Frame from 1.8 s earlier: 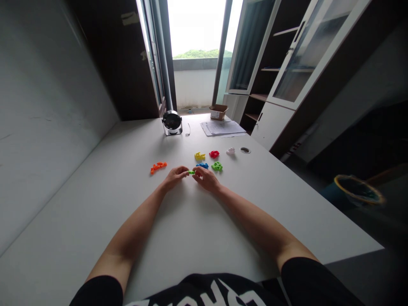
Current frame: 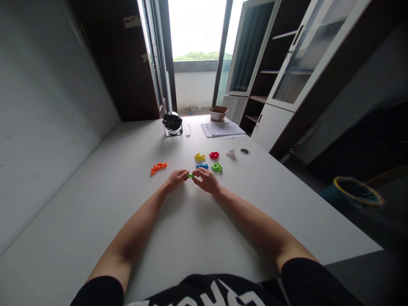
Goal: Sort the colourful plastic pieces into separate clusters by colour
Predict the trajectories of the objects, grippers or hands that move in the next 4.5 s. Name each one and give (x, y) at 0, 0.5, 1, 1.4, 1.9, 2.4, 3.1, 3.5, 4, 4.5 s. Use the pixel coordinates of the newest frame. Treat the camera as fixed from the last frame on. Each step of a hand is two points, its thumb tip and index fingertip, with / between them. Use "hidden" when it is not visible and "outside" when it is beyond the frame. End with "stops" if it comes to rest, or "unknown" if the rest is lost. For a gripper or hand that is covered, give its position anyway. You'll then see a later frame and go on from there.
green plastic piece: (191, 176) (206, 165) (216, 164) (216, 165) (216, 165) hidden hidden hidden hidden hidden
bunch of orange plastic pieces: (159, 167) (159, 167) (159, 167) (159, 167) (159, 167) (166, 167) (182, 172) stops
left hand: (189, 172)/(187, 180) (188, 173)/(188, 179) (188, 175)/(189, 180) (189, 176)/(189, 179) (182, 171)/(183, 173) (169, 169)/(168, 165) (184, 174)/(186, 173) (190, 177)/(190, 176) (190, 176)/(191, 176) (188, 175)/(190, 172)
right hand: (194, 178)/(193, 177) (208, 166)/(208, 165) (219, 165)/(218, 163) (219, 165)/(218, 164) (218, 164)/(218, 164) (204, 168)/(204, 170) (193, 180)/(190, 178) (193, 178)/(190, 175) (192, 178)/(191, 176) (193, 176)/(194, 176)

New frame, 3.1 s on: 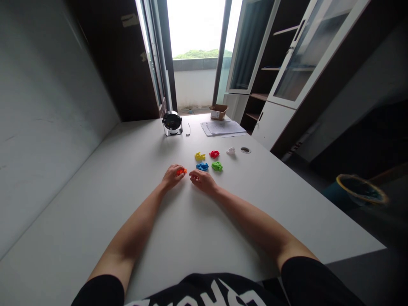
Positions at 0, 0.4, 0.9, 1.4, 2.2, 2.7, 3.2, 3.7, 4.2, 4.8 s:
right hand: (193, 179)/(190, 177) (193, 177)/(190, 174) (192, 177)/(191, 175) (193, 175)/(194, 175) (192, 176)/(192, 173) (192, 175)/(192, 173) (193, 173)/(194, 175) (193, 173)/(193, 169) (194, 172)/(195, 173) (194, 172)/(196, 177)

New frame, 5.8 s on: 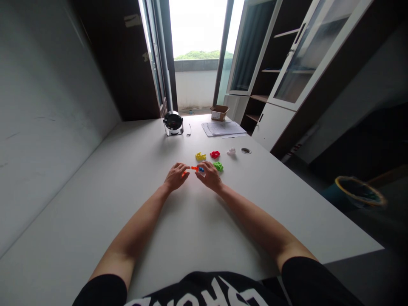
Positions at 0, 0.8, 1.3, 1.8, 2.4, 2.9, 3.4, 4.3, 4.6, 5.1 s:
orange plastic bolt: (195, 168) (233, 162) stops
right hand: (198, 171)/(198, 168) (231, 162)/(237, 162) (232, 162)/(234, 161) (233, 162)/(234, 162) (235, 161)/(235, 160) (229, 160)/(228, 159) (195, 175)/(193, 175) (195, 177)/(194, 175) (196, 175)/(196, 175) (196, 174)/(196, 172)

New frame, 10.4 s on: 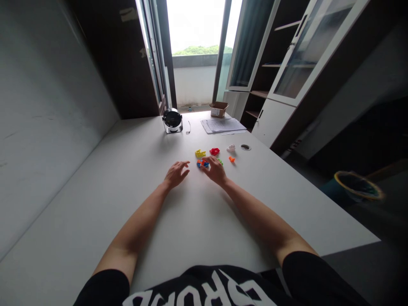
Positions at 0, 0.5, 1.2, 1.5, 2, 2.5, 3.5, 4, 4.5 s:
orange plastic bolt: (203, 162) (240, 158) (236, 159) (232, 159) (232, 159) (233, 159) stops
left hand: (188, 171)/(191, 164) (185, 171)/(188, 166) (185, 171)/(188, 167) (185, 171)/(188, 168) (185, 171)/(188, 167) (181, 171)/(185, 167) (182, 169)/(185, 165) (184, 169)/(183, 169) (185, 170)/(187, 171)
right hand: (203, 166)/(202, 161) (236, 160)/(240, 158) (230, 160)/(235, 157) (228, 160)/(232, 156) (231, 160)/(232, 159) (230, 157)/(231, 155) (194, 176)/(193, 177) (194, 176)/(193, 178) (192, 178)/(191, 174)

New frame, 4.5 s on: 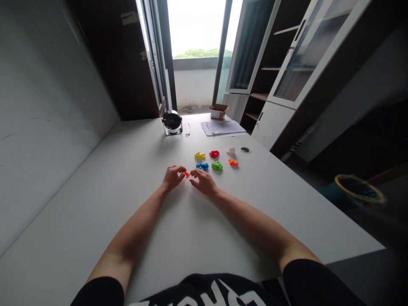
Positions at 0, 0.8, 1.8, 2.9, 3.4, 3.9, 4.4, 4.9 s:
right hand: (191, 180)/(191, 176) (194, 175)/(193, 174) (194, 174)/(193, 171) (194, 173)/(195, 174) (195, 172)/(194, 170) (194, 175)/(194, 172) stops

